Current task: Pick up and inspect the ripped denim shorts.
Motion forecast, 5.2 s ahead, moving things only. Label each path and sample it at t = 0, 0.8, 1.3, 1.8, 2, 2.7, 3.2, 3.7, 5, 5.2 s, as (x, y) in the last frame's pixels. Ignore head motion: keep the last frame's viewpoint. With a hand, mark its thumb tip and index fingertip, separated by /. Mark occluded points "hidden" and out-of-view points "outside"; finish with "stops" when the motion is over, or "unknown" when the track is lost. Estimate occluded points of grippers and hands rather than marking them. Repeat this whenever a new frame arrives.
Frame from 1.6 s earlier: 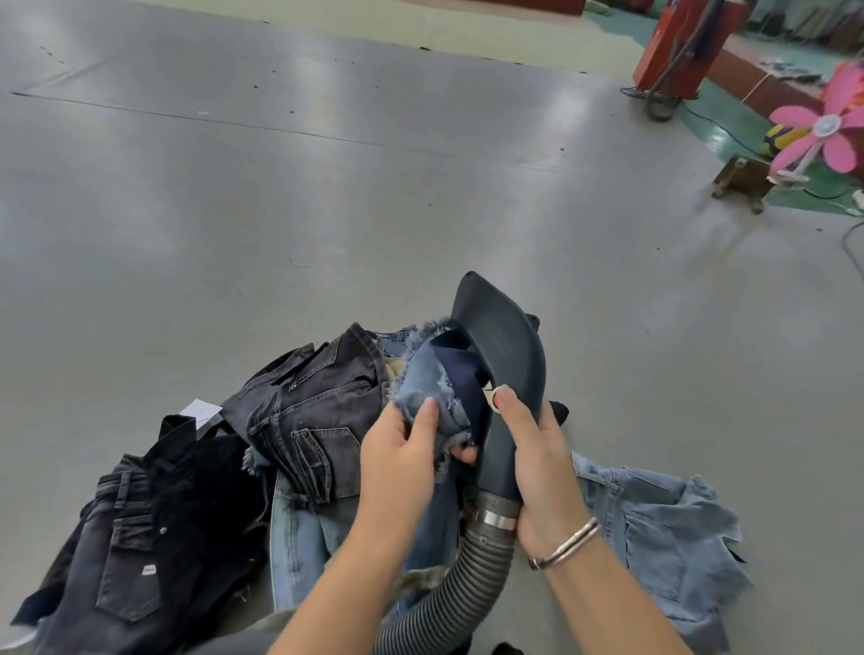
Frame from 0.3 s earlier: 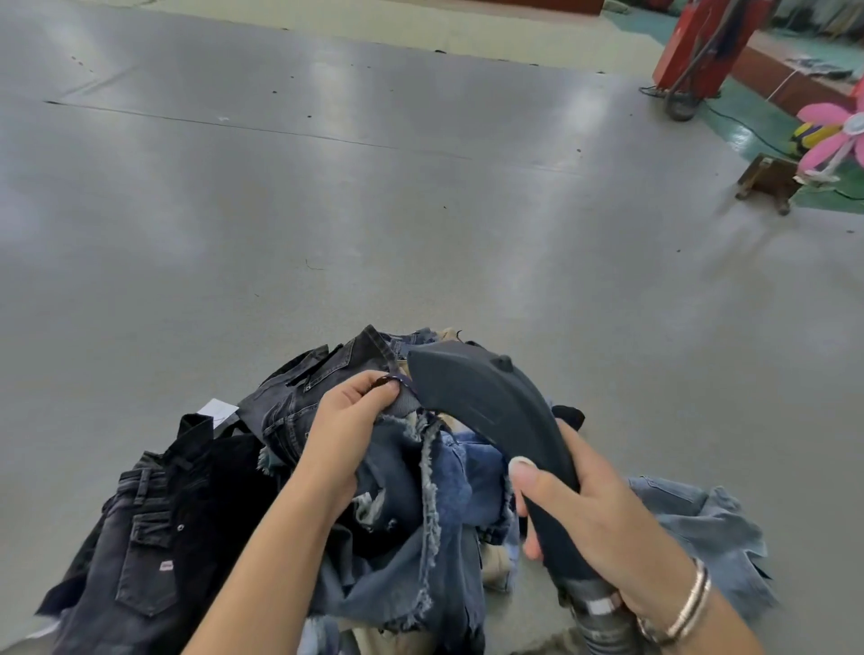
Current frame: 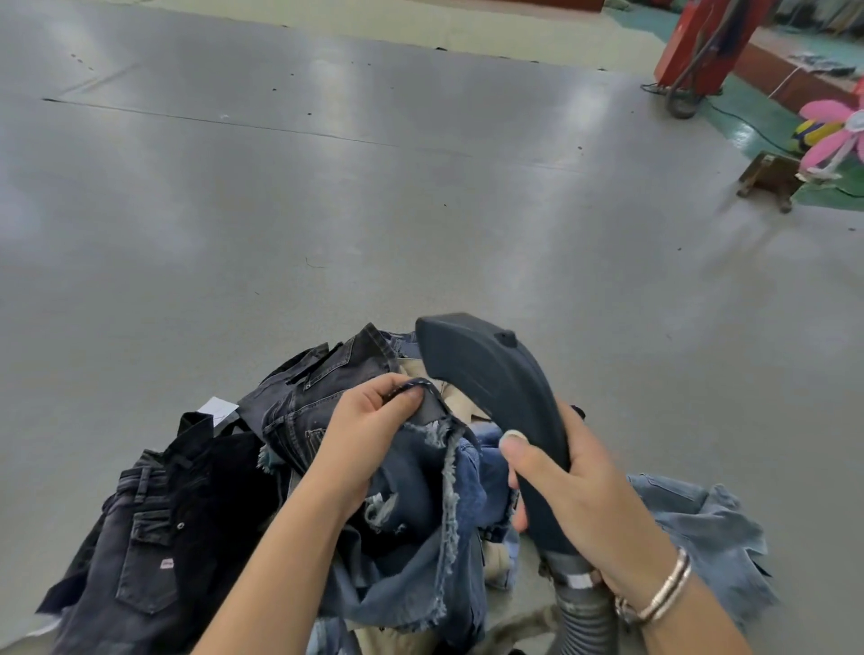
dark gray nozzle with ribbed hose: (524, 402) (541, 402) (562, 405) (542, 412) (529, 437) (567, 404) (554, 408) (631, 385) (524, 408) (532, 402)
ripped blue denim shorts: (416, 520) (431, 517) (433, 515) (449, 521) (446, 526) (407, 507) (411, 552) (426, 290) (384, 404) (389, 411)
left hand: (418, 392)/(435, 392) (420, 412)/(459, 394) (434, 418)/(451, 388) (447, 458)/(469, 397) (444, 452)/(471, 401) (342, 374)/(370, 362) (409, 479)/(401, 494) (344, 309)/(367, 332) (336, 409)/(328, 392) (375, 383)/(396, 437)
right hand: (503, 440)/(506, 419) (511, 421)/(516, 405) (531, 413)/(537, 415) (512, 421)/(520, 418) (506, 450)/(509, 448) (537, 413)/(544, 419) (526, 423)/(530, 424) (594, 398)/(598, 399) (499, 428)/(508, 418) (505, 423)/(512, 416)

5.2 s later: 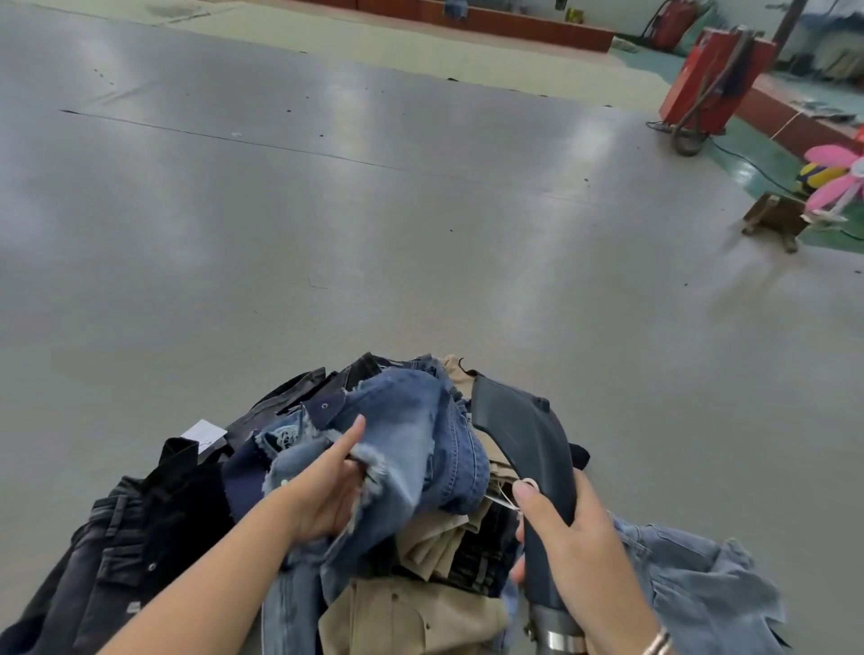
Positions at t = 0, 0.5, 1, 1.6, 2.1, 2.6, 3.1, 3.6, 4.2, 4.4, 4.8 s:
dark gray nozzle with ribbed hose: (543, 459) (557, 458) (542, 494) (499, 517) (514, 515) (531, 498) (544, 488) (579, 469) (507, 559) (511, 514) (506, 541)
ripped blue denim shorts: (385, 452) (386, 458) (373, 482) (380, 508) (328, 485) (383, 508) (389, 514) (395, 509) (370, 496) (385, 506) (382, 508)
left hand: (372, 422)/(392, 481) (336, 388)/(405, 430) (369, 418)/(395, 414) (393, 435)/(401, 464) (401, 425)/(408, 453) (418, 440)/(413, 462) (425, 461)/(400, 485) (389, 429)/(420, 464) (347, 418)/(359, 417) (368, 423)/(384, 422) (373, 418)/(388, 423)
right hand: (513, 483)/(520, 474) (526, 482)/(532, 473) (525, 533)/(530, 493) (479, 555)/(504, 508) (487, 554)/(501, 512) (520, 543)/(504, 515) (523, 512)/(520, 500) (557, 511)/(553, 506) (491, 595)/(492, 559) (487, 543)/(489, 522) (491, 572)/(498, 554)

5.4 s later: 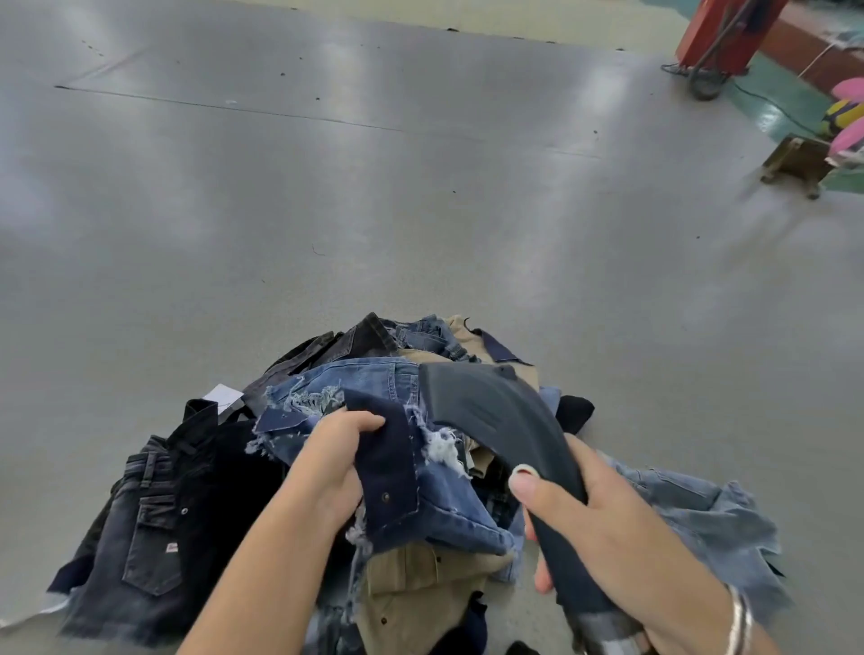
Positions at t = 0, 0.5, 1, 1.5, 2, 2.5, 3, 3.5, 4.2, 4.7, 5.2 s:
dark gray nozzle with ribbed hose: (529, 435) (518, 408) (537, 399) (521, 434) (516, 413) (522, 421) (483, 473) (487, 448) (524, 420) (553, 398) (485, 456)
left hand: (375, 418)/(390, 415) (385, 383)/(402, 382) (402, 383)/(427, 408) (368, 391)/(380, 393) (370, 380)/(383, 376) (364, 370)/(373, 366) (362, 366)/(368, 373) (367, 371)/(379, 371) (374, 367)/(396, 396) (381, 393)/(390, 363) (358, 347)/(384, 375)
right hand: (509, 464)/(510, 443) (490, 434)/(499, 425) (510, 420)/(512, 413) (499, 466)/(501, 443) (491, 440)/(498, 432) (494, 451)/(502, 443) (467, 497)/(475, 478) (461, 476)/(470, 464) (500, 451)/(507, 441) (523, 442)/(531, 426) (464, 495)/(474, 468)

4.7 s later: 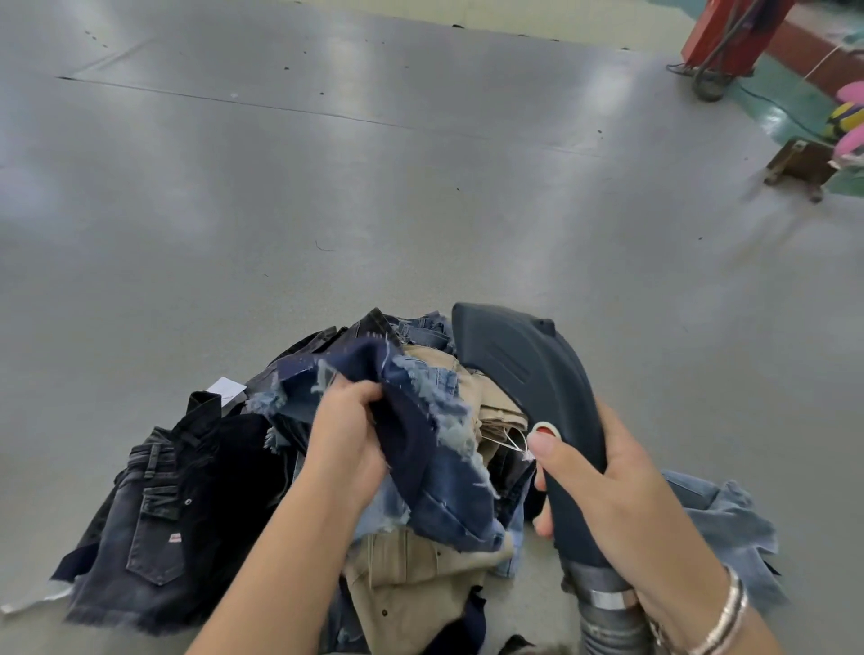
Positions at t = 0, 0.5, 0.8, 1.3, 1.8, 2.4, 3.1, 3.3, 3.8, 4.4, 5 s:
dark gray nozzle with ribbed hose: (560, 392) (493, 448) (530, 400) (530, 410) (537, 410) (507, 445) (503, 428) (521, 416) (508, 433) (500, 424) (488, 455)
ripped blue denim shorts: (402, 439) (393, 456) (402, 455) (401, 452) (398, 467) (400, 478) (400, 489) (397, 485) (386, 480) (385, 479) (379, 478)
left hand: (387, 387)/(396, 357) (365, 340)/(390, 369) (385, 348)/(414, 363) (389, 348)/(419, 363) (378, 406)/(388, 426) (363, 372)/(389, 385) (388, 360)/(412, 377) (376, 358)/(399, 371) (365, 348)/(381, 381) (369, 349)/(392, 371) (341, 342)/(370, 361)
right hand: (530, 434)/(538, 419) (471, 485)/(482, 459) (500, 427)/(512, 424) (500, 434)/(511, 433) (514, 434)/(516, 432) (485, 470)/(491, 451) (481, 459)/(486, 438) (498, 447)/(506, 430) (492, 469)/(495, 440) (479, 455)/(486, 439) (483, 501)/(479, 460)

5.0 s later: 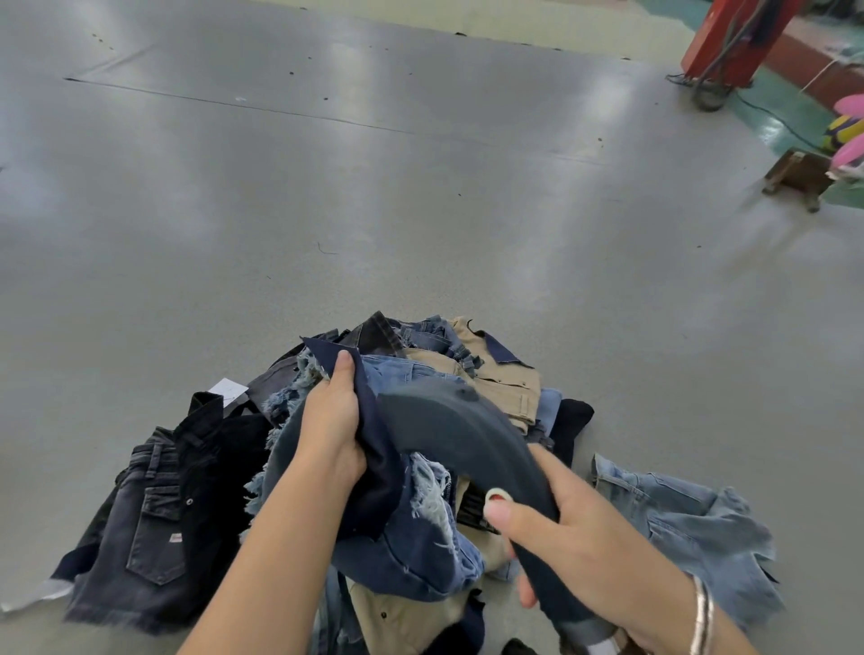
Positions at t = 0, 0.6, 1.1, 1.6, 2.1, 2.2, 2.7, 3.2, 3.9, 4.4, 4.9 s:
dark gray nozzle with ribbed hose: (493, 456) (521, 414) (557, 428) (562, 403) (537, 412) (550, 403) (506, 438) (531, 409) (553, 390) (590, 349) (628, 333)
ripped blue denim shorts: (382, 479) (397, 483) (392, 486) (399, 493) (402, 490) (399, 488) (394, 497) (398, 494) (426, 487) (409, 459) (434, 449)
left hand: (346, 345)/(374, 364) (386, 352)/(415, 369) (437, 388)/(418, 440) (461, 415)/(420, 446) (424, 388)/(399, 423) (423, 384)/(398, 422) (411, 391)/(396, 418) (426, 386)/(405, 420) (435, 375)/(468, 386) (450, 446)/(474, 420) (414, 311)/(416, 318)
right hand: (488, 502)/(484, 462) (497, 446)/(501, 431) (558, 466)/(544, 448) (538, 431)/(538, 416) (511, 446)/(517, 435) (523, 443)/(533, 430) (491, 477)/(497, 456) (504, 445)/(513, 427) (520, 418)/(526, 419) (566, 375)/(556, 375) (610, 369)/(592, 361)

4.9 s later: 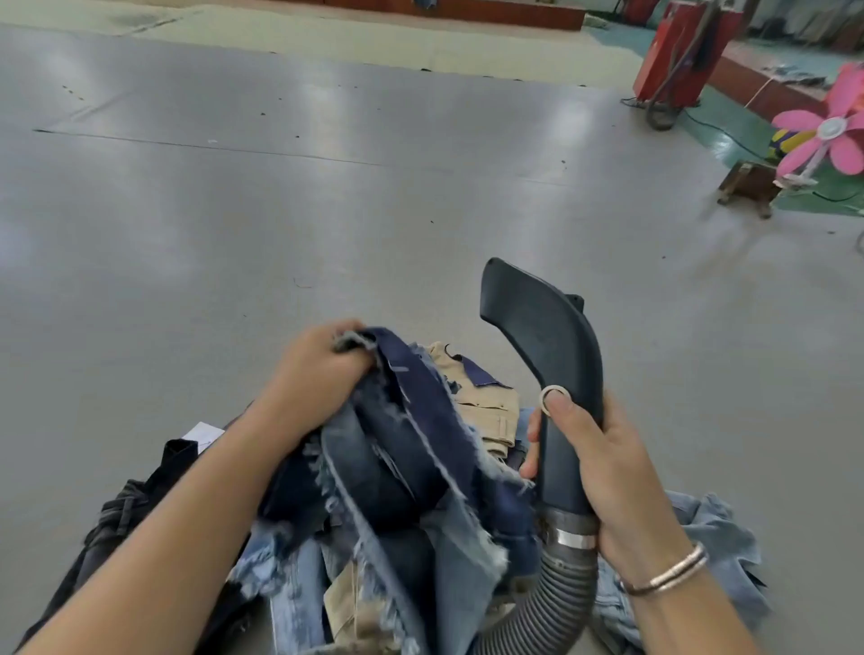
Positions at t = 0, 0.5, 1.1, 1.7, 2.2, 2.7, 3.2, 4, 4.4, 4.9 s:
dark gray nozzle with ribbed hose: (567, 362) (488, 441) (528, 419) (493, 438) (470, 470) (483, 438) (486, 438) (468, 475) (464, 490) (462, 473)
ripped blue denim shorts: (398, 486) (392, 535) (402, 436) (390, 428) (377, 436) (388, 439) (394, 435) (387, 430) (375, 457) (383, 462)
left hand: (371, 350)/(376, 355) (355, 450)/(369, 422) (388, 469)/(393, 470) (435, 439)/(460, 450) (327, 401)/(339, 415) (342, 396)/(353, 406) (358, 402)/(368, 408) (366, 399)/(373, 409) (311, 398)/(325, 405) (330, 395)/(337, 405)
right hand: (550, 399)/(539, 390) (466, 472)/(476, 446) (499, 459)/(503, 448) (471, 470)/(477, 472) (454, 524)/(453, 493) (470, 490)/(471, 469) (464, 472)/(470, 469) (450, 495)/(455, 485) (467, 549)/(457, 493) (447, 522)/(452, 489)

